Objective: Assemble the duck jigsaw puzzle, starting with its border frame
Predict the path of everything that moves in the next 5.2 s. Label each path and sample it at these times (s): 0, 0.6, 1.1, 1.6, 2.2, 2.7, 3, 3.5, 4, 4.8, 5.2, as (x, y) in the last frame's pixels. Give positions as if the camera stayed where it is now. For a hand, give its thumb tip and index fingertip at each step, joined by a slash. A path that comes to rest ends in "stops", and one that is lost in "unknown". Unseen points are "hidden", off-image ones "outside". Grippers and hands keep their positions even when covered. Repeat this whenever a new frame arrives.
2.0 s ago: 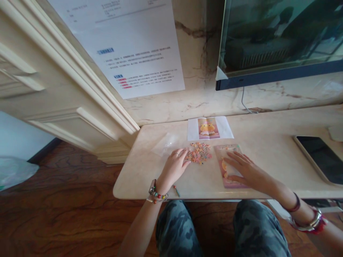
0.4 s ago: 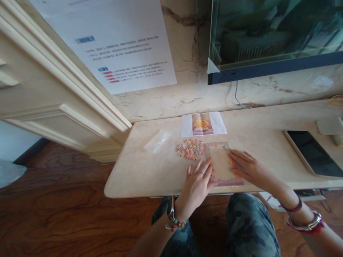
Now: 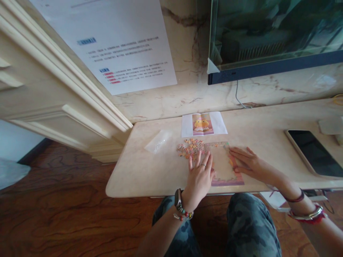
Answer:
small jigsaw piece: hidden hidden hidden hidden hidden hidden hidden hidden hidden (199, 145) (213, 141)
left hand: (215, 173)/(214, 157) (196, 163)/(196, 150) (177, 152)/(180, 148) (177, 151)/(179, 148) (177, 151)/(179, 151) (177, 151)/(178, 151) (176, 151)/(177, 151) (175, 152)/(177, 152) (190, 157)/(192, 154) (198, 148)/(199, 149) (212, 145)/(210, 149)
right hand: (236, 169)/(229, 151) (237, 157)/(228, 144) (190, 149)/(189, 148) (184, 146)/(183, 146) (193, 144)/(190, 143) (193, 141)/(192, 139) (189, 141)/(188, 141) (189, 139)/(184, 139) (199, 156)/(197, 154) (200, 147)/(200, 148) (214, 143)/(215, 143)

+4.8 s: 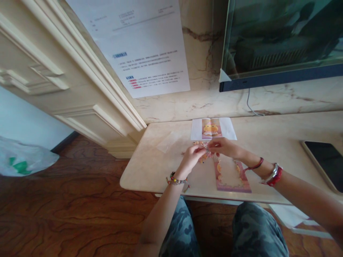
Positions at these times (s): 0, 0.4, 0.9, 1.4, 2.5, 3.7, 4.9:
small jigsaw piece: (207, 147) (222, 145) (225, 148) (232, 148) (236, 149) (231, 150) (232, 150)
left hand: (206, 150)/(207, 152) (220, 148)/(218, 153) (221, 149)/(221, 149) (222, 154)/(225, 154) (228, 153)/(228, 152) (228, 153)/(229, 154) (228, 154)/(229, 155)
right hand: (208, 149)/(208, 150) (222, 146)/(223, 147) (228, 147)/(227, 149) (235, 150)/(234, 153) (239, 149)/(237, 150) (233, 148)/(236, 150) (233, 149)/(238, 150)

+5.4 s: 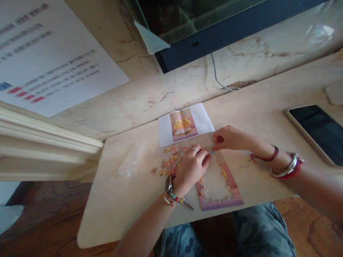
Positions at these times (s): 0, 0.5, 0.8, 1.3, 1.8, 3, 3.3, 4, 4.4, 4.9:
right hand: (215, 148)/(219, 147) (213, 148)/(218, 147) (215, 148)/(219, 148) (216, 151)/(219, 148) (215, 149)/(219, 148) (216, 149)/(218, 148) (215, 147)/(219, 148) (216, 141)/(219, 143) (209, 149)/(209, 148) (211, 147)/(208, 148)

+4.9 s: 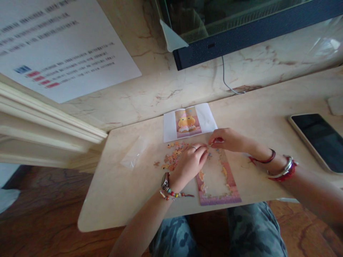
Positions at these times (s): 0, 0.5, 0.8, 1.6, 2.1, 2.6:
small jigsaw piece: (209, 145) (215, 138) (213, 144) stops
right hand: (214, 145)/(210, 146) (216, 140)/(215, 141) (215, 144)/(215, 145) (220, 146)/(219, 145) (220, 144)/(217, 146) (220, 143)/(216, 146)

